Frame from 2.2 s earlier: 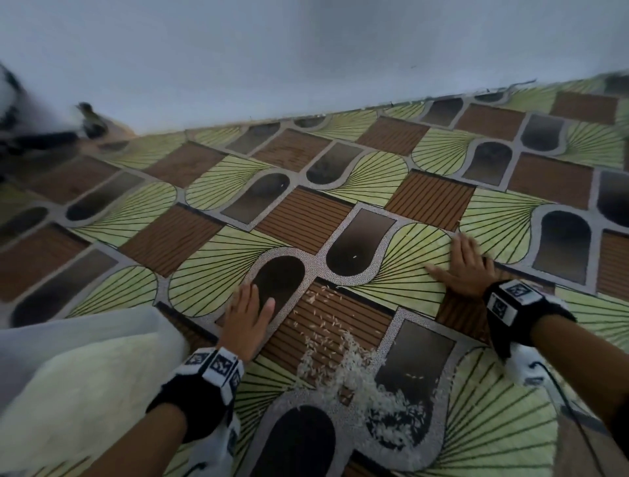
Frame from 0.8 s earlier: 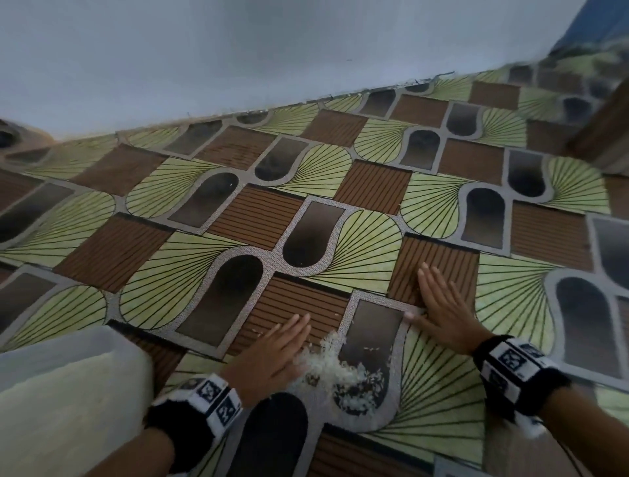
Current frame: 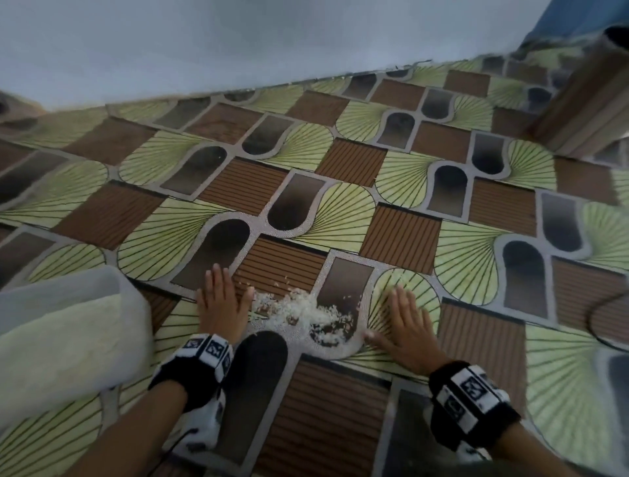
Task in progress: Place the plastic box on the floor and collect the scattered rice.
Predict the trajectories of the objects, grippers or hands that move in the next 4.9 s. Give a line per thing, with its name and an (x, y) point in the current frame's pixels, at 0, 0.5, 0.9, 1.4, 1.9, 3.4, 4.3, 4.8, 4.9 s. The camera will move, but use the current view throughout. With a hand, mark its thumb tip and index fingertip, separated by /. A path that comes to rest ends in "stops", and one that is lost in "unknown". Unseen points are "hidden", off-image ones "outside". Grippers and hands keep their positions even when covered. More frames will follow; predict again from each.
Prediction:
loose white rice grains: (301, 313) (308, 314) (304, 315) (310, 316) (308, 315) (311, 323) (303, 318) stops
left hand: (251, 287)/(224, 267) (295, 316)/(275, 281) (279, 278)/(260, 254) (285, 309)/(283, 279) (279, 327)/(245, 297) (286, 326)/(297, 303) (294, 328)/(295, 314) (291, 319)/(295, 311) (282, 317)/(287, 308)
right hand: (371, 332)/(390, 288) (319, 365)/(341, 302) (388, 313)/(410, 267) (358, 302)/(368, 253) (346, 308)/(363, 262) (323, 313)/(297, 294) (317, 325)/(310, 319) (315, 317)/(313, 308) (315, 314)/(314, 306)

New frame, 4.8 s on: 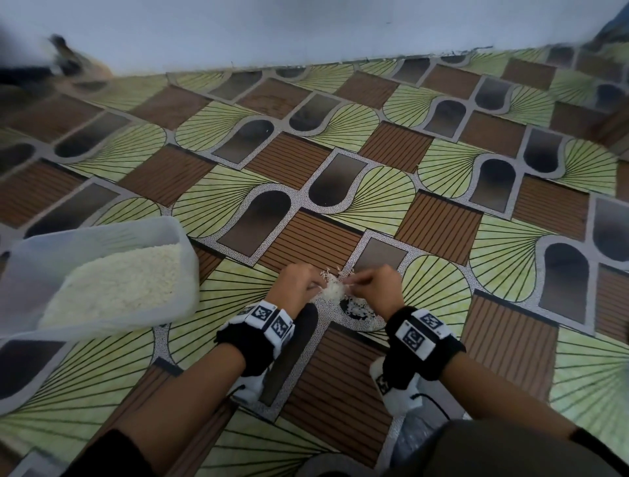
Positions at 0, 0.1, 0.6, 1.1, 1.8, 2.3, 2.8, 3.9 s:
loose white rice grains: (334, 291) (333, 290) (217, 235) (118, 284) (325, 303) (325, 303) (326, 294) (320, 291)
left hand: (324, 287)/(328, 281) (317, 283)/(322, 276) (205, 251)/(209, 239) (106, 300)/(113, 291) (128, 276)/(141, 264) (255, 321)/(254, 299) (321, 320)/(306, 279) (303, 283)/(305, 267)
right hand: (347, 289)/(346, 280) (348, 285)/(347, 278) (223, 231)/(219, 221) (150, 272)/(143, 270) (169, 254)/(155, 254) (362, 317)/(390, 276) (324, 324)/(349, 273) (336, 315)/(325, 296)

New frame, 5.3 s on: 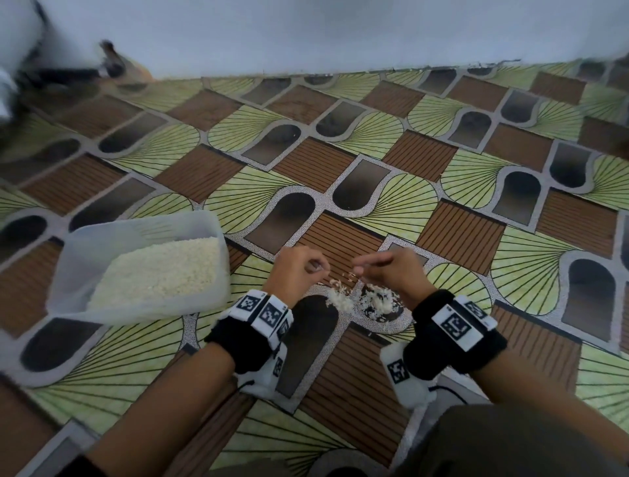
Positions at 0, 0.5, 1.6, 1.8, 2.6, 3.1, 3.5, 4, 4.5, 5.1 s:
loose white rice grains: (349, 290) (136, 236) (346, 304) (346, 304) (366, 294) (377, 300) (364, 302) (362, 300) (348, 294) (143, 255)
left hand: (328, 273)/(329, 270) (160, 246)/(161, 243) (231, 255)/(255, 246) (299, 281)/(318, 266) (345, 290)/(338, 261) (364, 303)/(364, 276) (351, 303)/(354, 295) (345, 300)/(349, 294) (311, 279)/(316, 272) (137, 265)/(143, 258)
right hand: (355, 270)/(354, 263) (172, 227)/(167, 220) (330, 248)/(324, 241) (375, 292)/(367, 279) (358, 331)/(365, 264) (370, 326)/(374, 277) (374, 322)/(366, 304) (380, 301)/(371, 305) (355, 279)/(355, 278) (168, 247)/(168, 240)

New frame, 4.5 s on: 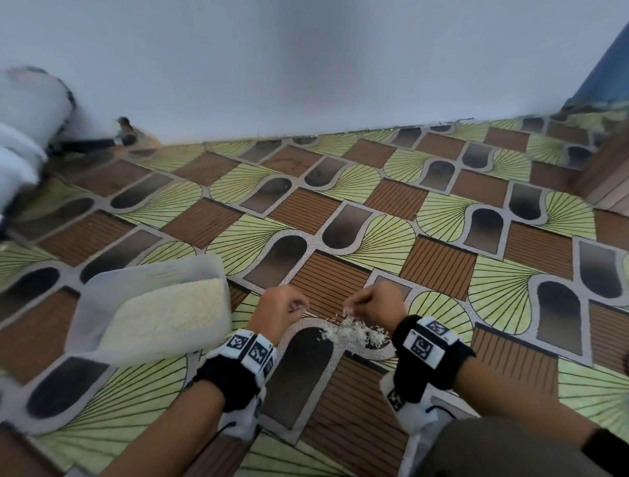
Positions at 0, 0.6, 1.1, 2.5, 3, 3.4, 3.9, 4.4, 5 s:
loose white rice grains: (339, 320) (160, 293) (154, 302) (343, 332) (348, 331) (347, 333) (350, 334) (339, 343) (347, 340)
left hand: (306, 310)/(310, 304) (152, 303)/(157, 297) (137, 316)/(146, 311) (307, 322)/(274, 303) (273, 330)/(248, 325) (298, 326)/(261, 308) (320, 329)/(305, 300) (315, 332)/(303, 303) (327, 321)/(334, 304)
right hand: (345, 308)/(345, 306) (181, 286)/(180, 280) (182, 285)/(173, 288) (348, 353)/(361, 312) (362, 357)/(377, 312) (349, 363)/(369, 332) (349, 365)/(368, 321) (332, 360)/(320, 321) (360, 357)/(349, 348)

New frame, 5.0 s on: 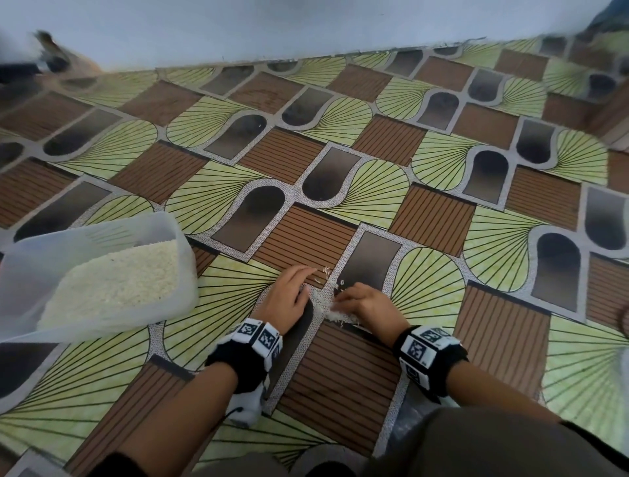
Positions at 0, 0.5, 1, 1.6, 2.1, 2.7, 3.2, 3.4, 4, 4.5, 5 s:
loose white rice grains: (329, 303) (347, 301) (362, 303) (351, 308) (326, 291) (91, 260) (99, 271) (310, 320) (334, 305) (347, 307) (339, 312)
left hand: (307, 284)/(315, 266) (352, 310)/(333, 272) (366, 311)/(365, 275) (333, 322)/(337, 317) (302, 277)/(306, 272) (79, 264)/(86, 253) (54, 281)/(85, 270) (86, 265)/(108, 252) (321, 324)/(293, 274) (353, 325)/(332, 271) (312, 353)/(280, 306)
right hand: (343, 321)/(332, 312) (357, 289)/(357, 282) (372, 290)/(370, 282) (369, 299)/(367, 292) (339, 270)/(335, 260) (122, 248)/(115, 246) (127, 249)/(116, 256) (158, 213)/(145, 213) (379, 333)/(408, 273) (341, 320)/(361, 274) (346, 335)/(380, 306)

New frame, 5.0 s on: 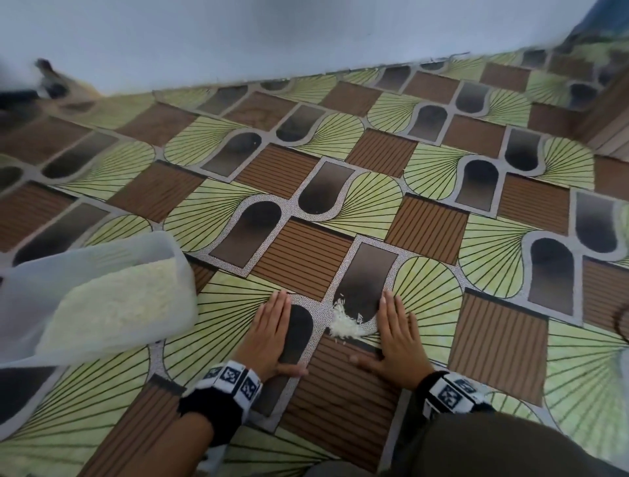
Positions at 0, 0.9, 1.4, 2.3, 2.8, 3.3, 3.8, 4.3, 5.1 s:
left hand: (313, 367)/(279, 320) (303, 299)/(268, 261) (306, 297)/(273, 276) (303, 310)/(271, 279) (264, 203)/(271, 201) (246, 169)/(240, 157) (263, 151)/(249, 138) (313, 193)/(312, 177) (319, 281)/(322, 249)
right hand: (346, 348)/(379, 316) (391, 212)/(419, 193) (364, 178)/(388, 156) (334, 314)/(314, 283) (349, 240)/(346, 219) (332, 252)/(337, 214) (332, 247)/(340, 222) (335, 249)/(339, 200) (338, 212)/(357, 182)

